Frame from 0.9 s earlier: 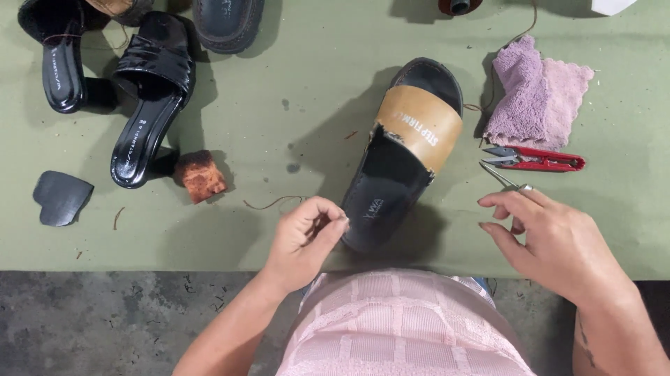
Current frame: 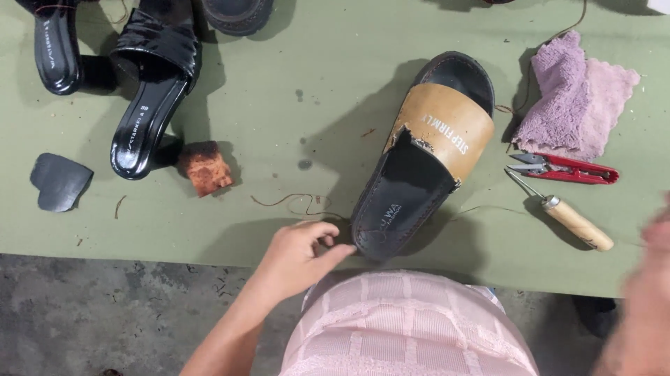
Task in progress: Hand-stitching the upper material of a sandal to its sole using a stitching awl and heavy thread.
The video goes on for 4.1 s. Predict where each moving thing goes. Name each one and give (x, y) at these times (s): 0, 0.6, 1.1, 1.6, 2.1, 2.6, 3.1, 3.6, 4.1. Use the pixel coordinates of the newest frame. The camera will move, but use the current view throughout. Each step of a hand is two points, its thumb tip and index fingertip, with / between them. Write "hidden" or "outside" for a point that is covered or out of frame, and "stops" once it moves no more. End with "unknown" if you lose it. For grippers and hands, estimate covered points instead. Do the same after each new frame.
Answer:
black slide sandal with tan strap: (424, 157) (428, 156) (430, 158) (436, 157) stops
long brown stitching thread: (351, 232) (351, 227) (358, 238) (325, 212) (372, 231) (374, 224) (363, 232) (373, 224) (379, 239)
left hand: (348, 248)/(340, 239) (348, 225)/(346, 233) (354, 235)/(357, 238) (283, 193)/(287, 196) (372, 241)/(371, 249) (369, 224)/(372, 231) (359, 244)/(366, 229) (360, 224)/(356, 234) (366, 200)/(359, 211)
right hand: (647, 214)/(632, 203) (411, 254)/(408, 243) (420, 255)/(417, 246) (420, 255)/(416, 243) (419, 248)/(420, 229) (415, 238)/(421, 241) (444, 269)/(435, 250) (433, 250)/(422, 259) (417, 219)/(414, 240)

